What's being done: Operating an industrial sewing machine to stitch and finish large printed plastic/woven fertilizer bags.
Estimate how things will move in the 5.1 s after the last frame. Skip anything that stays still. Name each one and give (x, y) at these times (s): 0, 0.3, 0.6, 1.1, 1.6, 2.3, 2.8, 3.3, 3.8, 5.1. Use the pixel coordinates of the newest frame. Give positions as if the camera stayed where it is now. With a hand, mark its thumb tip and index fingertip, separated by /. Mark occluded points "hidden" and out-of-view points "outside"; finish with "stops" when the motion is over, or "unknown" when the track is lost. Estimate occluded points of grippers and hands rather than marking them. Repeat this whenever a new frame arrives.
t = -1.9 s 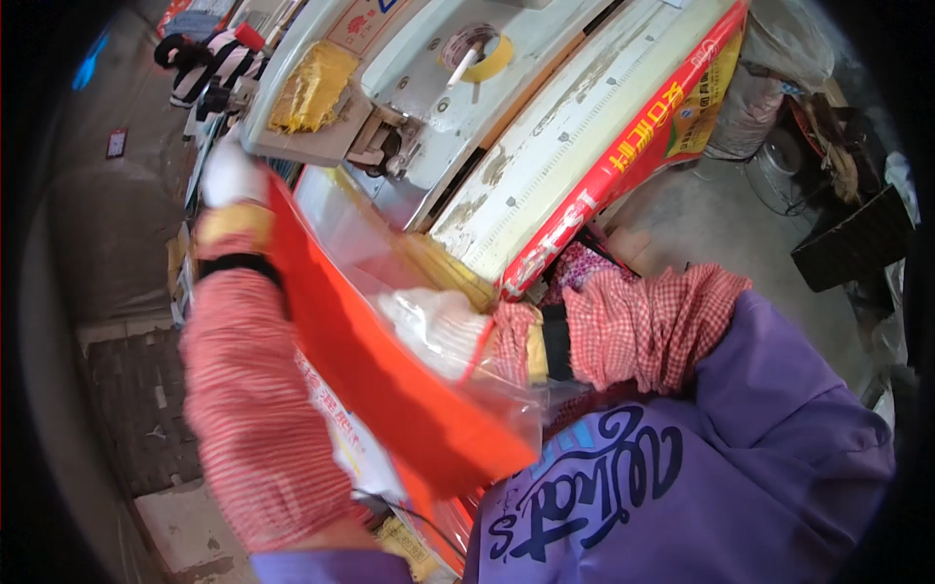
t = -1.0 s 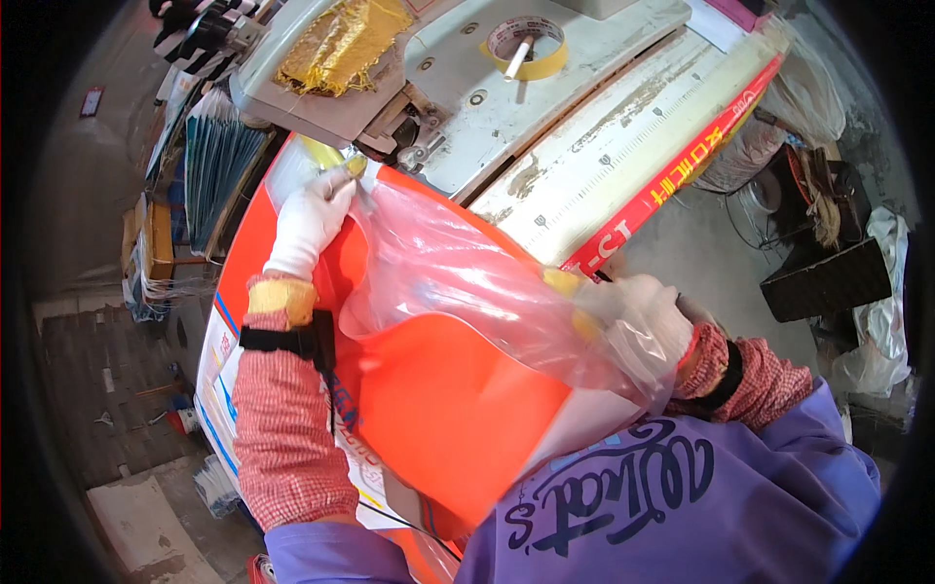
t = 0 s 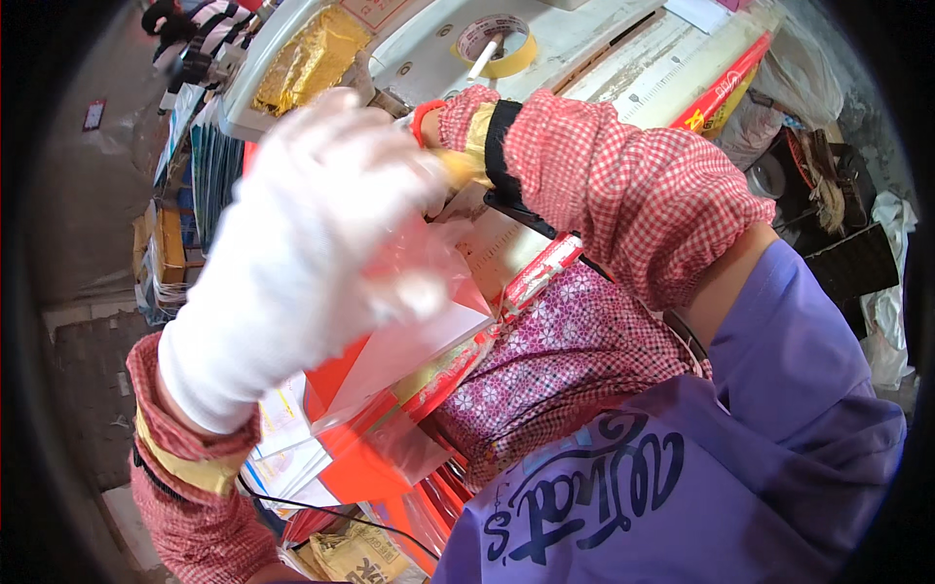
orange and white fertilizer bag with clear liner: (394, 321) (338, 315) (295, 284) (321, 284) (317, 280) (286, 212) (314, 327) (295, 287) (270, 255) (282, 299)
left hand: (392, 266)/(410, 196) (383, 301)/(346, 307) (356, 494)/(348, 490) (467, 481)/(426, 447) (379, 464)/(373, 445) (394, 398)/(386, 367) (459, 526)/(448, 527) (446, 436)/(437, 433) (391, 453)/(352, 416) (539, 415)/(538, 402)
right hand: (395, 201)/(393, 194) (420, 206)/(404, 200) (404, 240)/(397, 228) (421, 264)/(403, 219) (413, 250)/(426, 250) (389, 244)/(394, 231) (390, 252)/(400, 245) (430, 232)/(421, 220) (372, 230)/(382, 231) (388, 239)/(387, 229)

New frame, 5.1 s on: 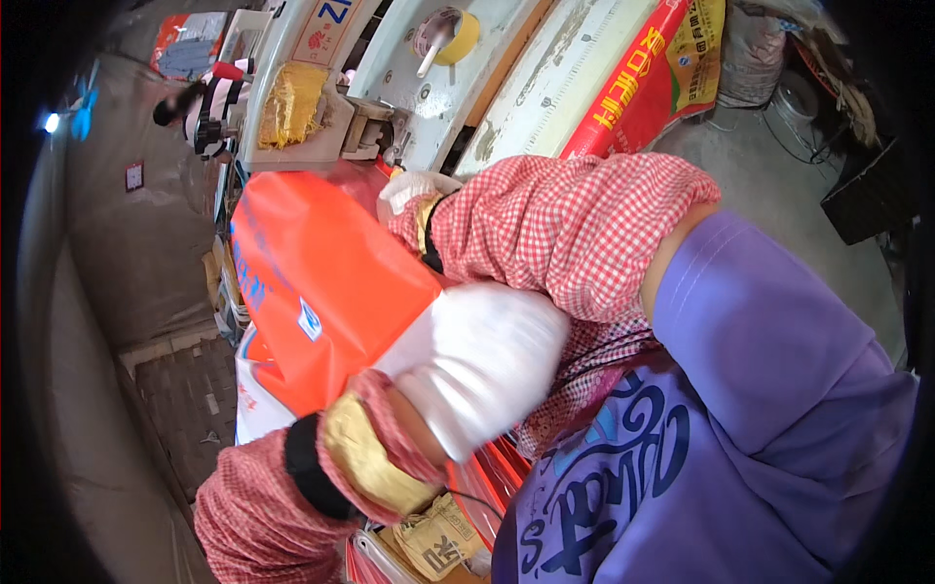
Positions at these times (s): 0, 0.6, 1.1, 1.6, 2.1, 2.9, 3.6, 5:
orange and white fertilizer bag with clear liner: (321, 285) (334, 275) (325, 278) (293, 285) (291, 319) (230, 291) (251, 457) (342, 477)
left hand: (531, 355)/(532, 344) (540, 376)/(536, 352) (483, 377)/(474, 379) (439, 281)/(439, 265) (473, 316)/(473, 313) (363, 238)/(360, 241) (190, 428)/(150, 426) (440, 500)/(460, 478)
right hand: (420, 223)/(419, 215) (417, 224)/(425, 224) (419, 208)/(427, 200) (477, 244)/(455, 204) (463, 230)/(482, 219) (444, 239)/(447, 232) (390, 370)/(364, 355) (351, 296)/(341, 292)

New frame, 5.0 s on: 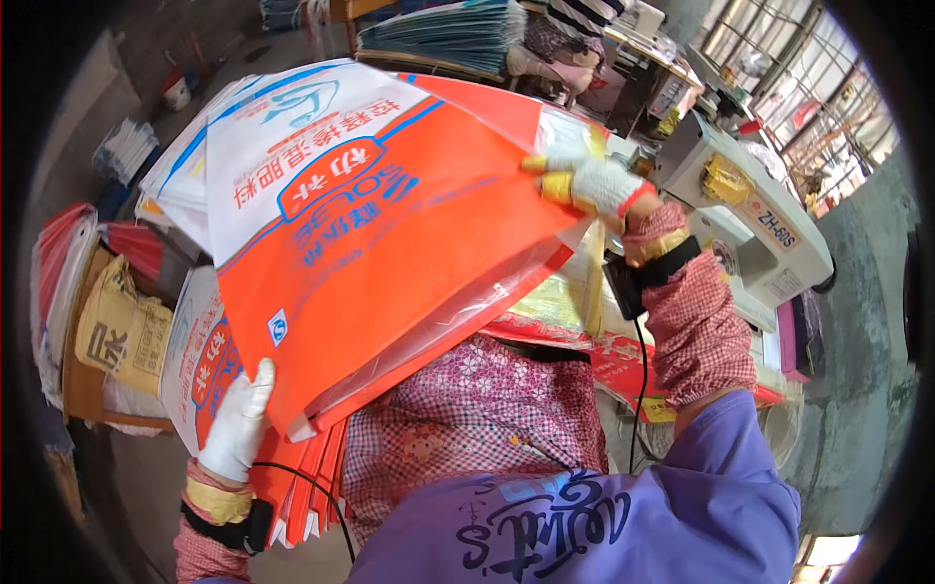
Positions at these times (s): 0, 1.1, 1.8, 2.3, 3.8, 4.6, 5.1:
orange and white fertilizer bag with clear liner: (373, 226) (217, 393) (254, 357) (298, 399) stops
orange and white fertilizer bag with clear liner: (489, 109) (489, 109) (489, 109) (464, 147) (428, 167) (393, 233) (378, 226)
left hand: (260, 359)/(286, 363) (302, 495)/(309, 503) (277, 425)/(272, 400) (549, 201)/(528, 184) (448, 94)/(438, 96) (584, 124)/(594, 120) (529, 64)/(527, 65)
right hand: (540, 188)/(526, 167) (350, 314)/(366, 306) (375, 316)/(373, 300) (414, 397)/(408, 390) (426, 318)/(412, 318) (461, 146)/(471, 136) (425, 214)/(412, 189)

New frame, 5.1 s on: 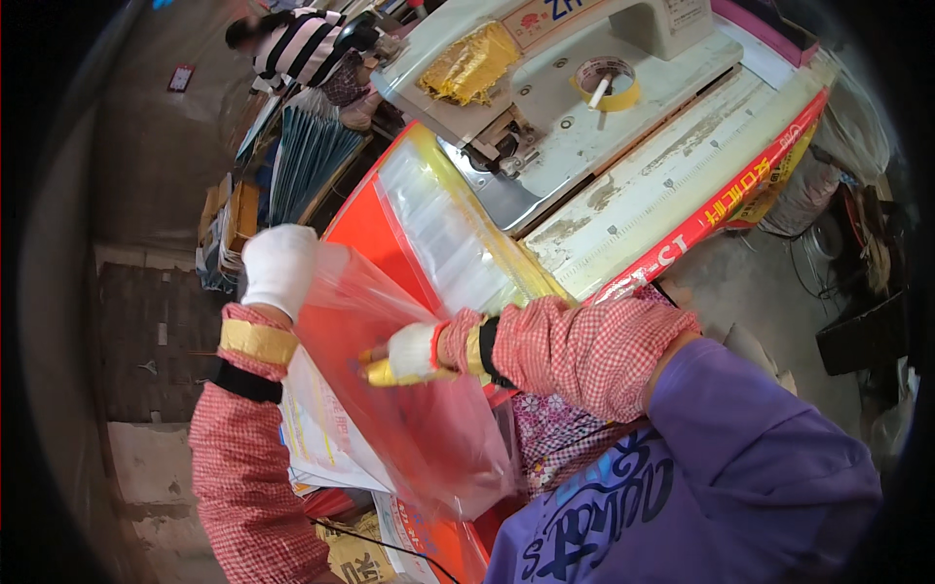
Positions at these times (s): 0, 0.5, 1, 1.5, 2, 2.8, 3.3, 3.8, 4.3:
orange and white fertilizer bag with clear liner: (387, 401) (396, 335) (399, 355) (397, 360) (476, 366) (460, 305) (386, 231) (395, 256) (378, 279)
left hand: (296, 240)/(299, 235) (277, 120)/(270, 122) (285, 120)/(280, 127) (314, 133)/(310, 131) (441, 167)/(445, 161) (389, 113)/(390, 112) (570, 256)/(596, 227) (508, 297)/(507, 309) (470, 199)/(442, 238)
right hand: (382, 392)/(371, 371) (547, 387)/(548, 384) (506, 287)/(497, 231) (461, 306)/(441, 290) (625, 312)/(616, 304) (535, 234)/(552, 236) (516, 199)/(508, 197) (515, 210)/(503, 202) (493, 218)/(487, 203)

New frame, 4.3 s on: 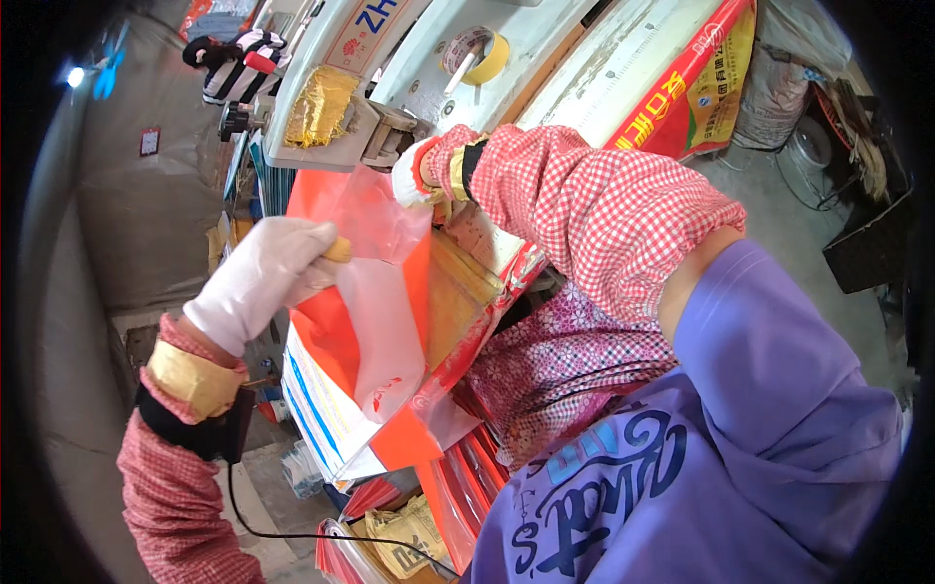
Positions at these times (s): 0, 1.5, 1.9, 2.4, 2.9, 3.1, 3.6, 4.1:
orange and white fertilizer bag with clear liner: (358, 285) (332, 287) (329, 294) (330, 289) (345, 270) (338, 246) (339, 278) (356, 259)
left hand: (333, 233)/(334, 264) (320, 340)/(285, 282) (339, 420)/(328, 408) (320, 429)/(310, 412) (483, 423)/(446, 397) (352, 394)/(318, 374) (517, 392)/(507, 388) (372, 345)/(356, 321)
right hand: (426, 210)/(421, 197) (412, 248)/(418, 237) (415, 242)/(420, 231) (419, 239)/(419, 219) (392, 210)/(374, 212) (404, 198)/(383, 203) (408, 199)/(395, 214) (439, 224)/(449, 216)

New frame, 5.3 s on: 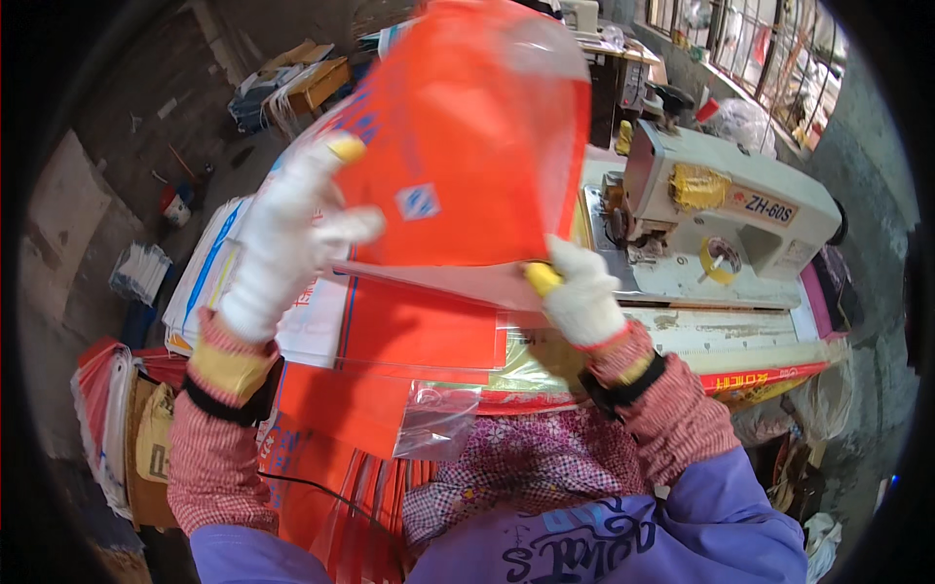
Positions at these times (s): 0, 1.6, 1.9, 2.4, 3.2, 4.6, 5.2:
orange and white fertilizer bag with clear liner: (453, 168) (437, 395) (466, 348) (426, 364) (417, 345) (253, 439) (287, 475)
left hand: (363, 234)/(357, 168) (415, 234)/(390, 258) (329, 91)/(319, 120) (528, 252)/(515, 260) (408, 400)/(399, 351) (315, 582)/(317, 573) (379, 568)/(395, 580)
right hand: (537, 263)/(540, 257) (591, 369)/(595, 350) (605, 365)/(616, 349) (563, 317)/(568, 304) (499, 320)/(490, 306) (420, 326)/(409, 317) (383, 408)/(392, 393)

